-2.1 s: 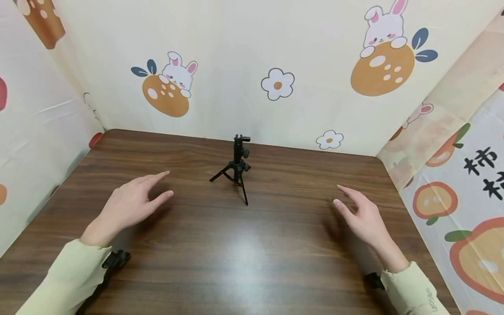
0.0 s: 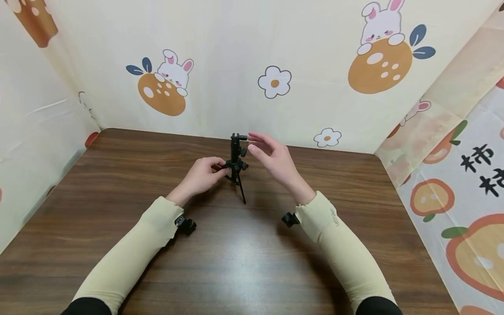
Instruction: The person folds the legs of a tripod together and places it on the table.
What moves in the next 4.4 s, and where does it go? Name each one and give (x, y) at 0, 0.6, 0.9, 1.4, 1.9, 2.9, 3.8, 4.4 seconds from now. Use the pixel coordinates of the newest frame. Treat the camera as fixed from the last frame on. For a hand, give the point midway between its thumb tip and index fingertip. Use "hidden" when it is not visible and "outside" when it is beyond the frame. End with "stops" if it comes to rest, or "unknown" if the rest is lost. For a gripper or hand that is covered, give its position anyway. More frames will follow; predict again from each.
right hand: (249, 139) (234, 137) (232, 136) (234, 138) (234, 139) stops

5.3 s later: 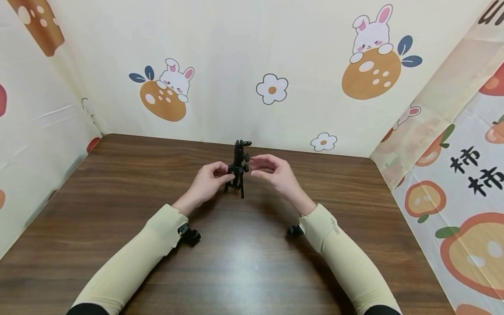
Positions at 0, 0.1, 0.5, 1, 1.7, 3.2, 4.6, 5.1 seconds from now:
right hand: (251, 167) (251, 171) (245, 188) (244, 195) (241, 193) (243, 193) (248, 174) (246, 180)

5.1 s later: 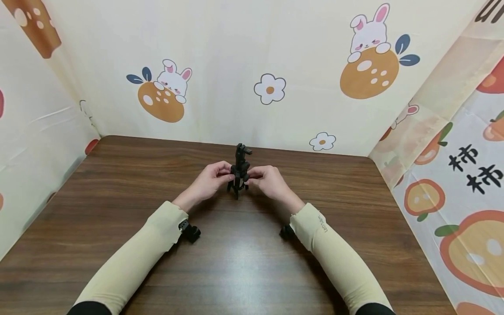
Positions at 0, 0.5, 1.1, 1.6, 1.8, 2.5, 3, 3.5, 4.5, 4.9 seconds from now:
right hand: (245, 180) (245, 182) (244, 184) (240, 191) (239, 194) (239, 195) (240, 195) (240, 192) (238, 183) (241, 181)

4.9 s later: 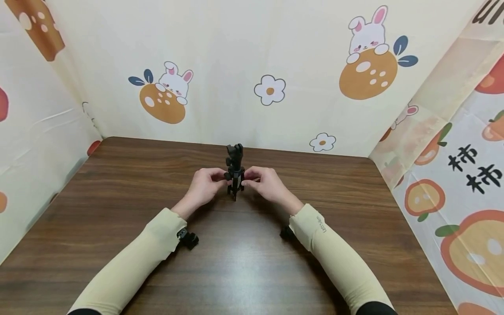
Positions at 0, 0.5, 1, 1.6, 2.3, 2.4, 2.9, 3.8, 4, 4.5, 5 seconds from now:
left hand: (229, 180) (230, 187) (233, 185) (234, 184) (234, 187) (234, 188) (235, 186) (233, 190) (233, 191) (231, 193) (231, 195)
right hand: (242, 181) (243, 182) (241, 188) (239, 195) (241, 193) (241, 192) (241, 192) (247, 169) (247, 158) (242, 154) (246, 149)

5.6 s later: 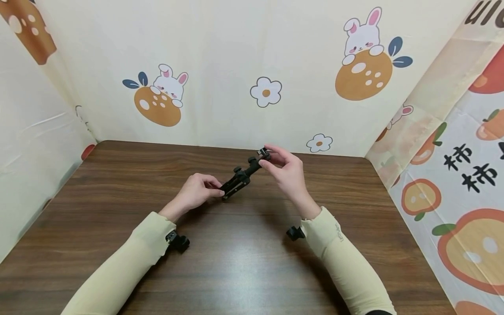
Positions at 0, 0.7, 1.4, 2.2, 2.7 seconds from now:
left hand: (222, 193) (217, 185) (222, 172) (223, 177) (224, 178)
right hand: (262, 154) (271, 172) (273, 177) stops

